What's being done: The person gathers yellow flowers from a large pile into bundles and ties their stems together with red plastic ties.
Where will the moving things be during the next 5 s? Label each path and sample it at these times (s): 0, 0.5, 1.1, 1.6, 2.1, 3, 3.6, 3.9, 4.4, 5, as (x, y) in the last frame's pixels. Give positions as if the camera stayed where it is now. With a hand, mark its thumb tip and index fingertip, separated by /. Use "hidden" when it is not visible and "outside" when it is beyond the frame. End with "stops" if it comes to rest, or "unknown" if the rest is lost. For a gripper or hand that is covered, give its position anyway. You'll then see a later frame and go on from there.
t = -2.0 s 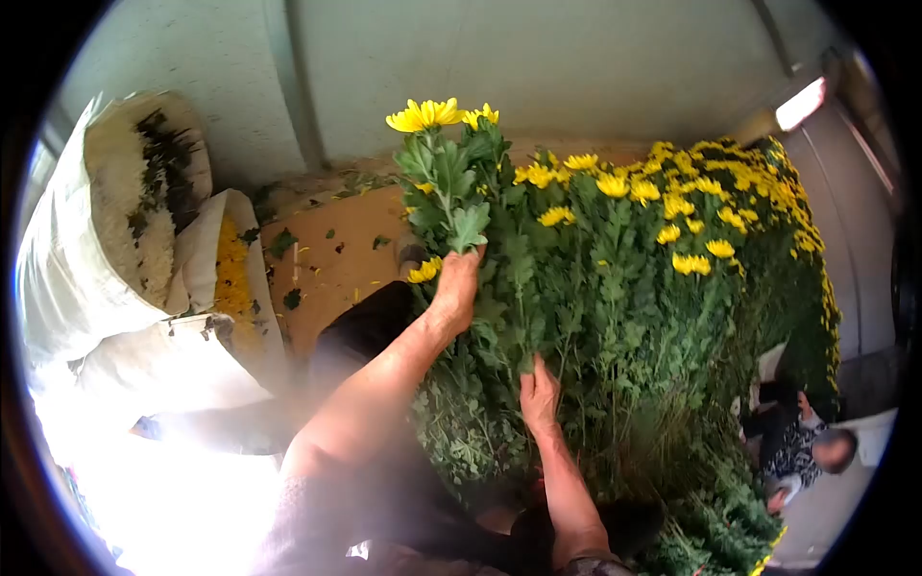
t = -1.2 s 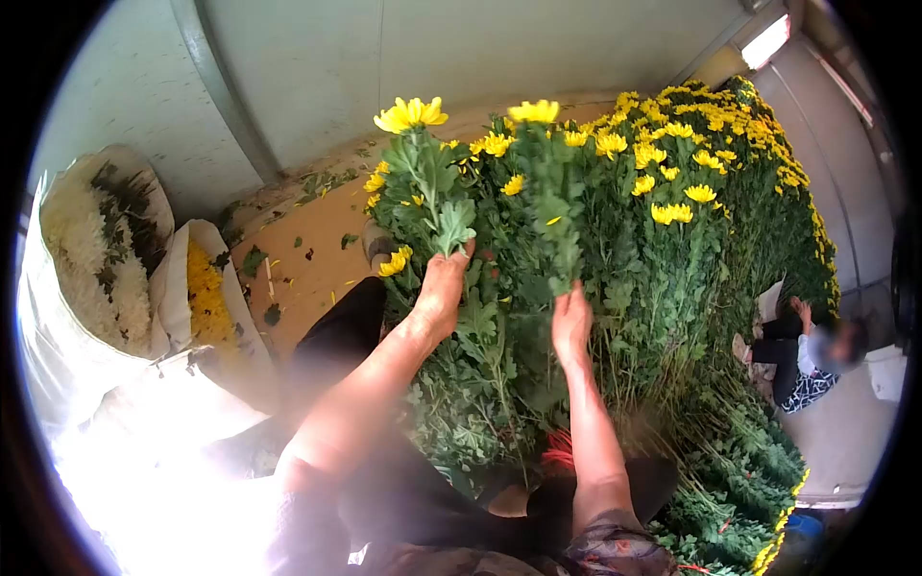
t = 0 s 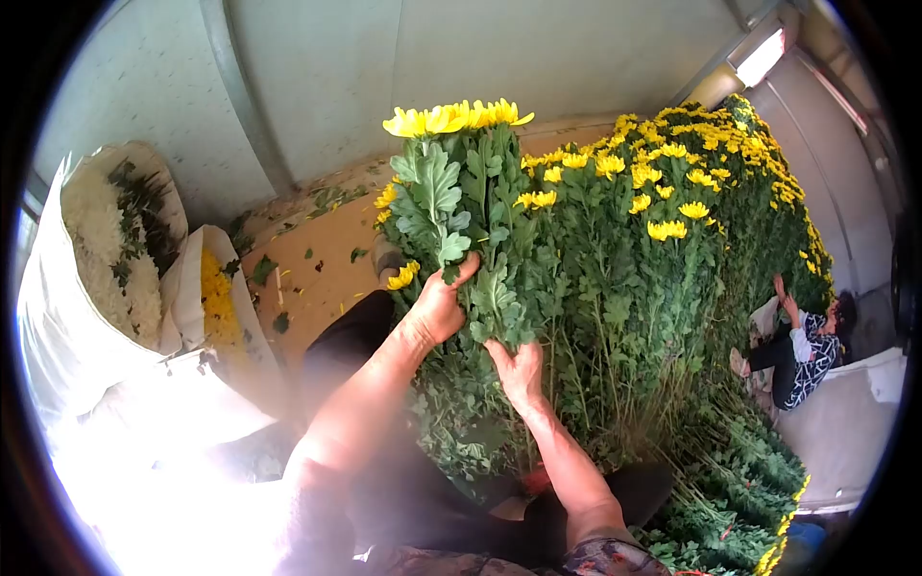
bunch of yellow chrysanthemums: (458, 245) (343, 244) (376, 232) (351, 242) (347, 248) (414, 244) (374, 260) (323, 266) (350, 251) (355, 253)
left hand: (472, 252)/(487, 249) (363, 239)/(368, 231) (400, 253)/(399, 236) (369, 257)/(376, 246) (347, 262)/(372, 246) (440, 278)/(438, 252) (392, 287)/(383, 262) (303, 288)/(343, 268) (337, 259)/(370, 272) (351, 286)/(386, 259)
right hand: (493, 342)/(500, 329) (470, 339)/(478, 331) (554, 317)/(568, 307) (477, 332)/(489, 316) (442, 375)/(450, 353) (500, 298)/(503, 284) (435, 317)/(445, 278) (437, 369)/(450, 354) (464, 357)/(473, 339) (429, 380)/(441, 360)

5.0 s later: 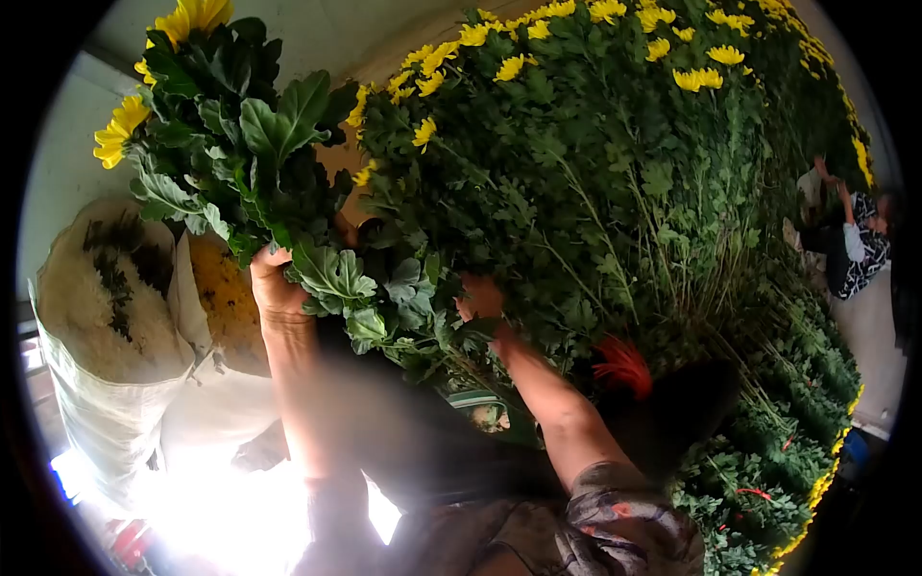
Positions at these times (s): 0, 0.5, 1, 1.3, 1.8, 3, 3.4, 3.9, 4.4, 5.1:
bunch of yellow chrysanthemums: (274, 209) (285, 201) (312, 173) (304, 157) (300, 179) (233, 206) (230, 195) (234, 215) (243, 203) (254, 223)
yellow chrysanthemum stem: hidden hidden (541, 155) (461, 138) hidden hidden hidden hidden hidden hidden
yellow chrysanthemum stem: hidden hidden hidden hidden hidden hidden hidden (479, 127) (494, 94) (538, 69)
left hand: (276, 253)/(323, 196) (286, 249)/(327, 196) (344, 193)/(329, 166) (336, 156)/(343, 141) (336, 192)/(323, 165) (244, 263)/(280, 218) (224, 258)/(254, 198) (231, 250)/(274, 186) (239, 227)/(295, 189) (268, 225)/(285, 206)
right hand: (455, 297)/(464, 272) (534, 261)/(536, 228) (556, 231)/(566, 220) (502, 264)/(500, 251) (419, 324)/(426, 287) (439, 200)/(455, 170) (490, 140)/(504, 119) (493, 136)/(503, 132) (510, 107)/(515, 101) (545, 100)/(559, 75)

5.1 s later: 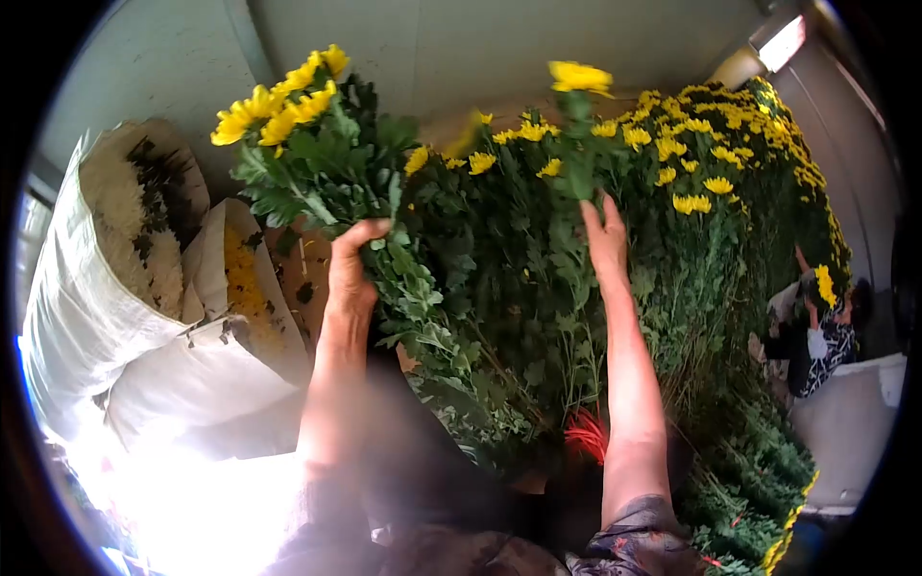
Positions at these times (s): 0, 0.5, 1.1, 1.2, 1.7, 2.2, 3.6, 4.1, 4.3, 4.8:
bunch of yellow chrysanthemums: (360, 216) (355, 195) (346, 202) (333, 209) (361, 193) (372, 193) (403, 197) (413, 209) (417, 205) (400, 206)
yellow chrysanthemum stem: hidden hidden (560, 200) (534, 196) hidden hidden hidden hidden hidden hidden
yellow chrysanthemum stem: hidden hidden hidden hidden (485, 241) (494, 203) (819, 275) (848, 482) (846, 434) (526, 255)
left hand: (375, 222)/(389, 215) (378, 211)/(388, 203) (370, 223)/(379, 209) (354, 229)/(367, 213) (374, 218)/(386, 199) (387, 220)/(407, 211) (420, 221)/(436, 212) (421, 224)/(431, 216) (422, 226)/(432, 218) (407, 221)/(413, 212)
right hand: (584, 203)/(595, 187) (518, 252)/(534, 247) (569, 233)/(591, 224) (524, 244)/(543, 220) (475, 276)/(479, 264) (525, 261)/(527, 271) (858, 250)/(847, 243) (839, 450)/(837, 442) (823, 382)/(819, 374) (549, 253)/(554, 242)

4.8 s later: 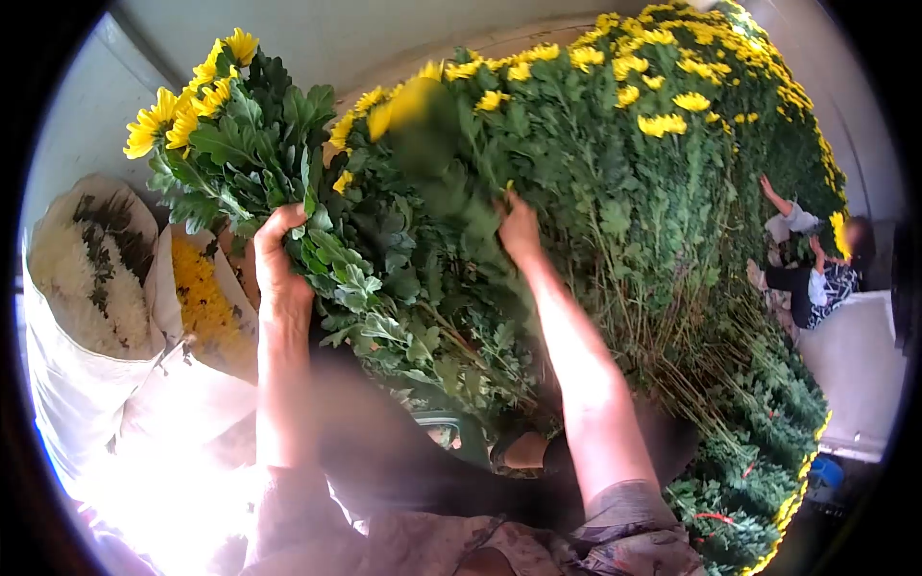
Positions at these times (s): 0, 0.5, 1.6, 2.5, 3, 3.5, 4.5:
bunch of yellow chrysanthemums: (288, 194) (252, 212) (266, 201) (385, 185) (353, 168) (303, 221) (345, 255)
left hand: (297, 209)/(307, 196) (231, 256)/(276, 204) (280, 215)/(297, 197) (416, 218)/(415, 186) (410, 194)/(394, 170) (289, 205)/(311, 185) (303, 204)/(296, 165)
right hand: (500, 203)/(506, 189) (464, 276)/(477, 256) (465, 228)/(480, 217) (489, 243)/(501, 208) (427, 307)/(434, 257) (546, 340)/(556, 334) (519, 377)/(516, 381)

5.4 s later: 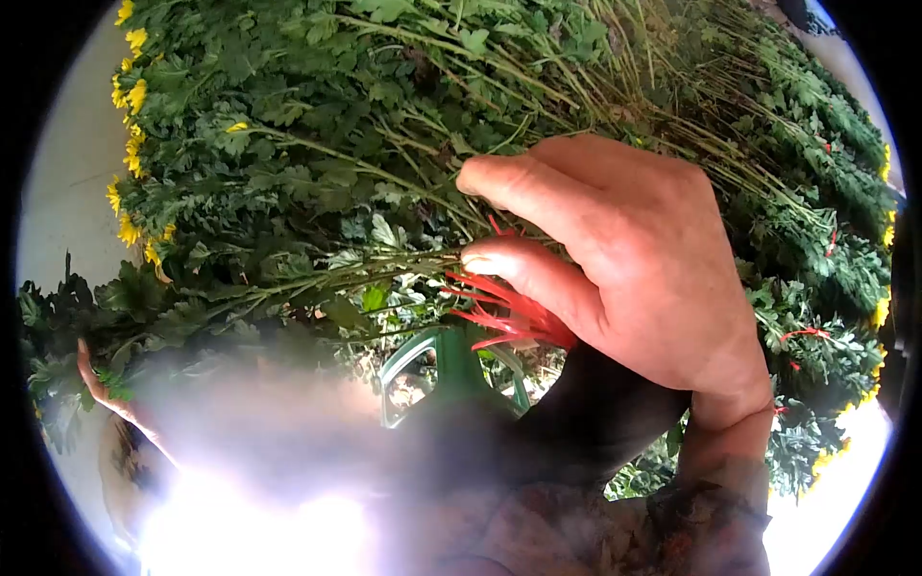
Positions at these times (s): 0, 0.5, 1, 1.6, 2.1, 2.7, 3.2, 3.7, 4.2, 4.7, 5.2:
bunch of yellow chrysanthemums: (158, 324) (149, 331) (168, 341) (173, 334) (180, 338) (147, 448) (155, 522) (157, 462) (149, 462) (155, 451) (142, 427)
yellow chrysanthemum stem: hidden hidden hidden hidden hidden hidden (173, 433) (169, 377) (168, 379) hidden (93, 297)
left hand: (86, 345)/(90, 314) (77, 344)/(82, 309) (89, 357)/(87, 334) (88, 347)/(93, 317) (122, 343)/(92, 329) (121, 483)/(112, 431) (147, 549)/(131, 513) (153, 476)/(143, 439) (150, 469)/(137, 435) (151, 457)/(140, 428) (143, 436)/(131, 395)
right hand: (503, 252)/(503, 184) (455, 213)/(479, 168) (523, 275)/(531, 259) (524, 260)/(536, 244) (830, 239)/(802, 218) (405, 432)/(313, 300) (390, 313)/(407, 300) (298, 295)/(288, 260) (303, 280)/(296, 254) unknown

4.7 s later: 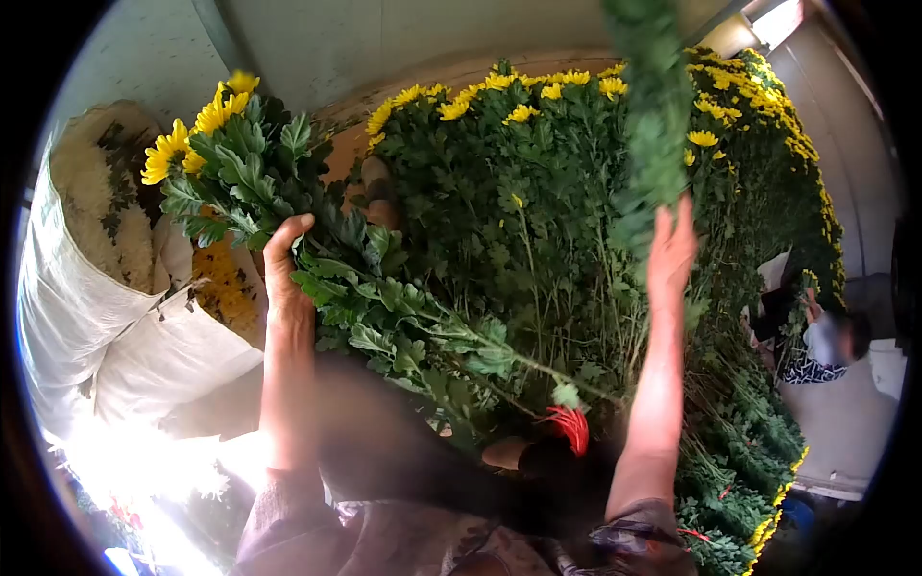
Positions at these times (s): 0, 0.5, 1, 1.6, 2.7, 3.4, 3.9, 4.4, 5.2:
bunch of yellow chrysanthemums: (303, 223) (345, 205) (354, 193) (357, 191) (387, 183) (196, 160) (788, 426) (601, 409) (577, 395)
yellow chrysanthemum stem: (653, 151) (551, 189) (547, 170) (510, 148) hidden hidden hidden hidden hidden
left hand: (303, 219)/(317, 196) (355, 210)/(367, 186) (374, 209)/(379, 183) (389, 204)/(371, 176) (397, 230)/(393, 182) (95, 120)/(137, 55) (793, 446)/(842, 270) (578, 435)/(627, 354) (567, 404)/(577, 359)
right hand: (659, 207)/(679, 183) (551, 260)/(570, 248) (527, 234)/(556, 219) (533, 233)/(555, 208) (451, 293)/(453, 246) (534, 354)/(522, 337) (696, 508)/(780, 433) (590, 437)/(599, 409) (569, 525)/(659, 494)

